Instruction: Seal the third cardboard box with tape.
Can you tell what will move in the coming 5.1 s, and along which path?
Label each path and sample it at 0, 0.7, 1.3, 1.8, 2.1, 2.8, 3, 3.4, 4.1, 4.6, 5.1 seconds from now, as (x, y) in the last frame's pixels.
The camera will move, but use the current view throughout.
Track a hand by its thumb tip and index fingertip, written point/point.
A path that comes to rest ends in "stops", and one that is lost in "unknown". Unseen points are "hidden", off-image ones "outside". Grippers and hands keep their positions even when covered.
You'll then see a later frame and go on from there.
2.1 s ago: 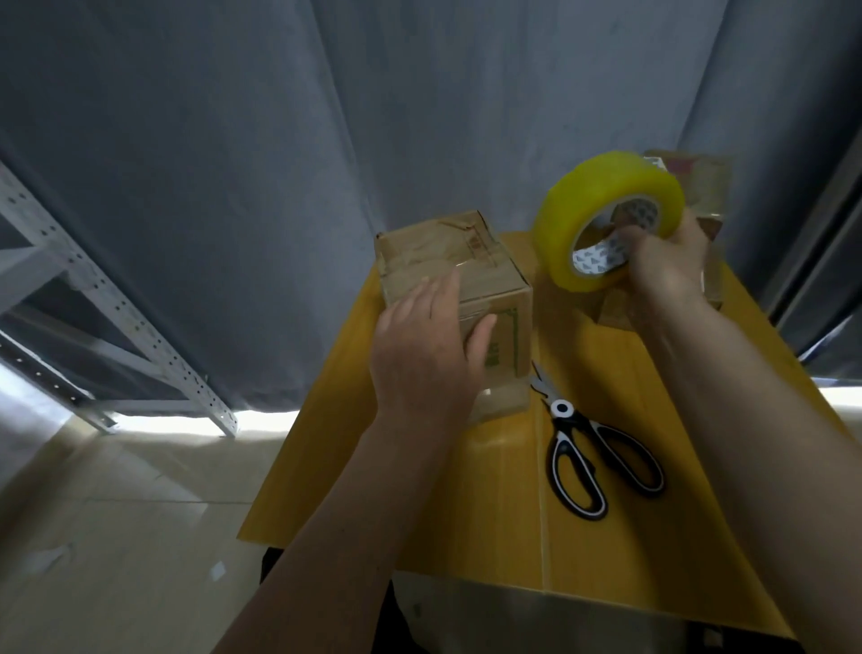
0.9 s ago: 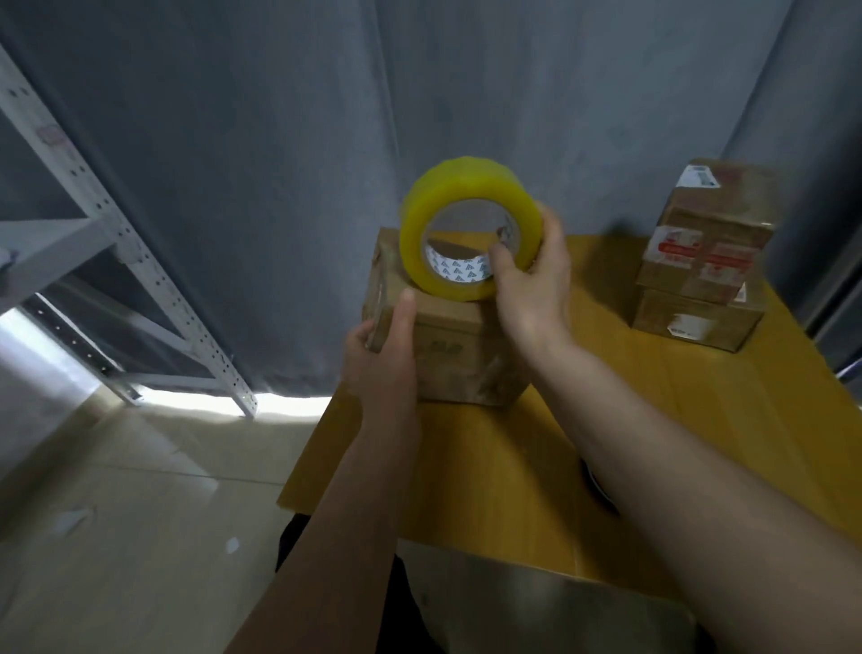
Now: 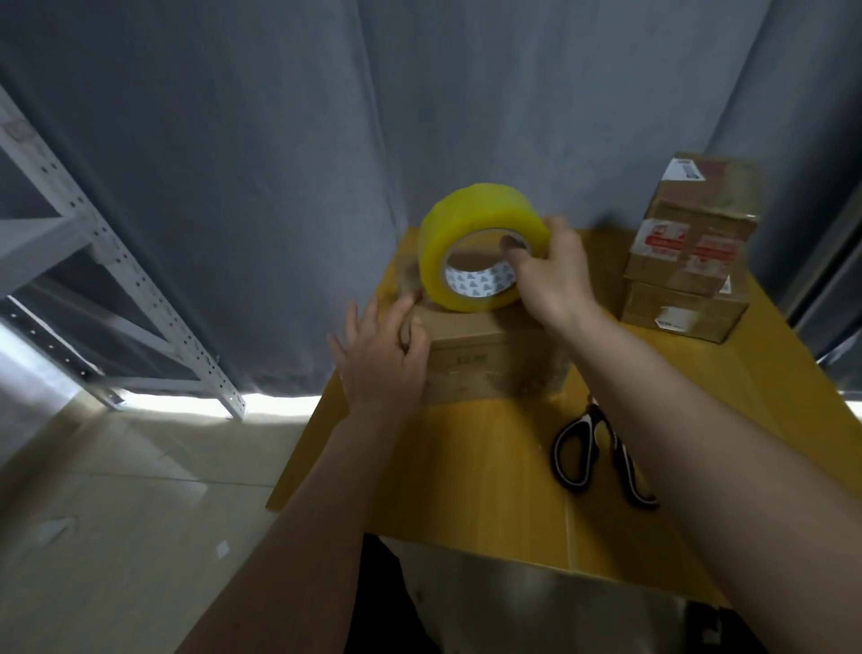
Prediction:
plain brown cardboard box: (482, 330) (503, 326) (509, 322) (511, 319) (513, 316) (488, 296) (516, 312) (515, 315) (522, 303) (523, 297) (499, 293)
yellow packing tape roll: (482, 248) (586, 237) (602, 240) (658, 269) (642, 311) (578, 193) (514, 196) (503, 197) (607, 178) (654, 238) (619, 241)
left hand: (413, 321)/(408, 294) (430, 328)/(430, 293) (537, 306)/(466, 245) (532, 303)/(477, 250) (558, 320)/(482, 256) (492, 319)/(407, 270) (537, 334)/(474, 288) (520, 273)/(479, 230) (511, 270)/(477, 228) (507, 270)/(479, 230) (455, 285)/(449, 257)
right hand: (504, 237)/(515, 230) (613, 219)/(633, 187) (623, 241)/(633, 219) (681, 260)/(688, 234) (650, 314)/(662, 299) (556, 228)/(567, 219) (532, 211)/(534, 203) (519, 206)/(543, 217) (633, 150)/(627, 167) (672, 226)/(666, 215) (578, 270)/(573, 285)

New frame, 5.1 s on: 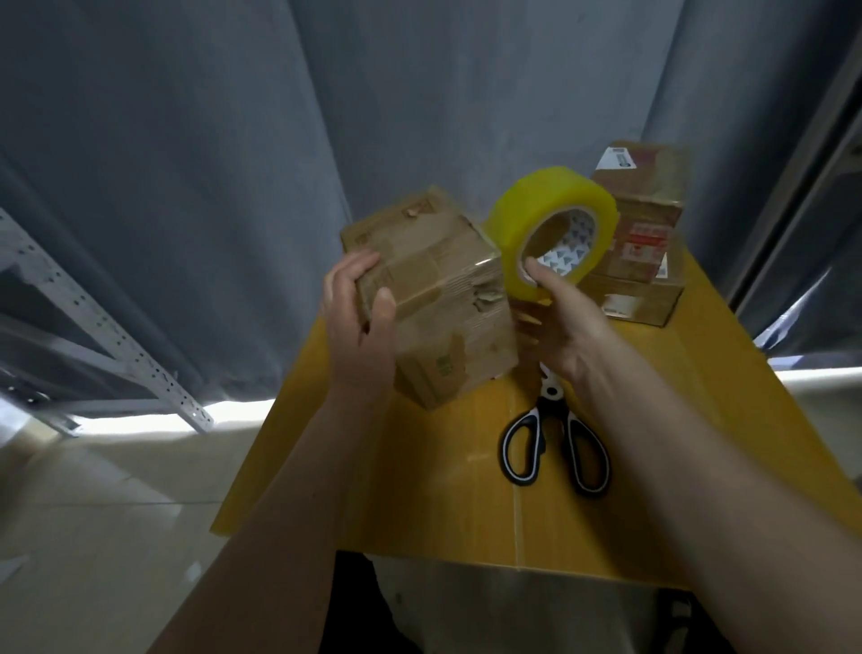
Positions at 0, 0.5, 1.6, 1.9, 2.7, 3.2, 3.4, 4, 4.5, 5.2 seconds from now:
plain brown cardboard box: (431, 294) (458, 339) (460, 316) (460, 318) (412, 311) (416, 310) (418, 309) (424, 300) (417, 296) (406, 301)
yellow packing tape roll: (551, 233) (399, 270) (541, 225) (538, 223) (525, 233) (553, 268) (549, 272) (551, 290) (548, 298) (548, 301)
left hand: (382, 289)/(380, 260) (395, 349)/(373, 293) (436, 322)/(398, 284) (434, 324)/(399, 282) (435, 320)/(387, 268) (441, 328)/(404, 253) (442, 326)/(404, 255) (511, 332)/(498, 243) (489, 307)/(514, 270) (483, 304)/(508, 286)
right hand: (514, 265)/(512, 280) (424, 255)/(435, 244) (556, 212)/(555, 215) (551, 219)/(546, 217) (520, 250)/(532, 241) (556, 274)/(560, 268) (554, 277)/(560, 273) (549, 293)/(555, 293) (559, 291)/(571, 286) (578, 313)/(611, 288)

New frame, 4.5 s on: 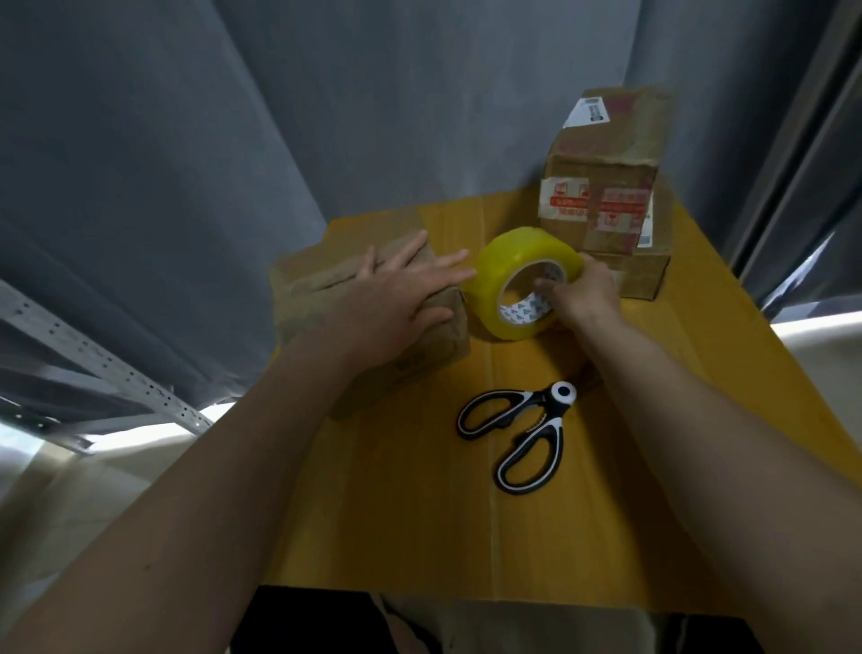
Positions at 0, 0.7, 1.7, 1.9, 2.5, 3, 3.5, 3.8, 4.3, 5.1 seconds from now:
plain brown cardboard box: (369, 303) (360, 309) (351, 312) stops
black-and-white handled scissors: (537, 413) (537, 413) (560, 410) (572, 407) (540, 432) (523, 424) (499, 370) (496, 363) (498, 371) (502, 357)
left hand: (451, 306)/(476, 261) (445, 303)/(472, 280) (457, 325)/(477, 279) (459, 324)/(480, 276) (436, 318)/(473, 250) (420, 320)/(476, 258) (426, 321)/(484, 264) stops
right hand: (536, 275)/(550, 267) (553, 302)/(588, 270) (557, 438)/(581, 426) (570, 440)/(598, 433) (516, 497)/(511, 479) (521, 401)/(508, 477) (493, 339)/(477, 402) (493, 329)/(480, 391) (492, 345)/(490, 424) (487, 323)/(490, 411)

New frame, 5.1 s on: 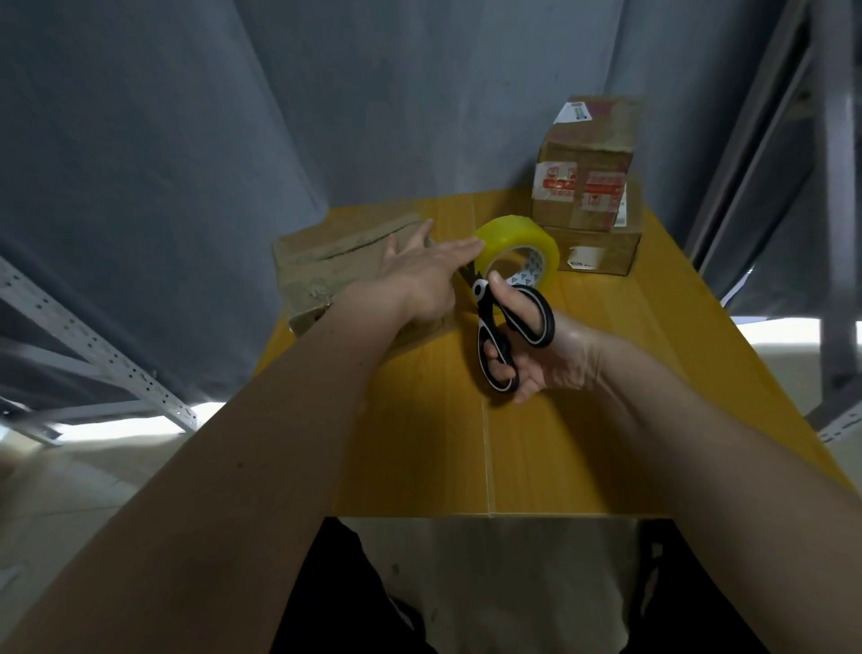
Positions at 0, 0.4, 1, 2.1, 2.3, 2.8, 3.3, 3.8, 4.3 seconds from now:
plain brown cardboard box: (361, 276) (362, 276) (360, 279) (360, 288) (358, 284) (335, 234) (375, 175) (395, 199) (396, 196)
black-and-white handled scissors: (497, 312) (503, 330) (527, 356) (531, 370) stops
left hand: (429, 288)/(483, 231) (434, 289)/(486, 234) (434, 288)/(488, 238) (411, 254)/(350, 209) (314, 239)/(270, 257) (256, 231)/(314, 235) (353, 149)/(369, 205) (379, 186)/(385, 231) (418, 202)/(415, 220)
right hand: (487, 278)/(487, 356) (493, 299)/(494, 380) (518, 380)/(563, 367) (409, 252)/(401, 257) (412, 251)/(407, 261) (378, 187)/(385, 185) (436, 163)/(471, 142) (478, 248)/(477, 224) (500, 246)/(501, 241)

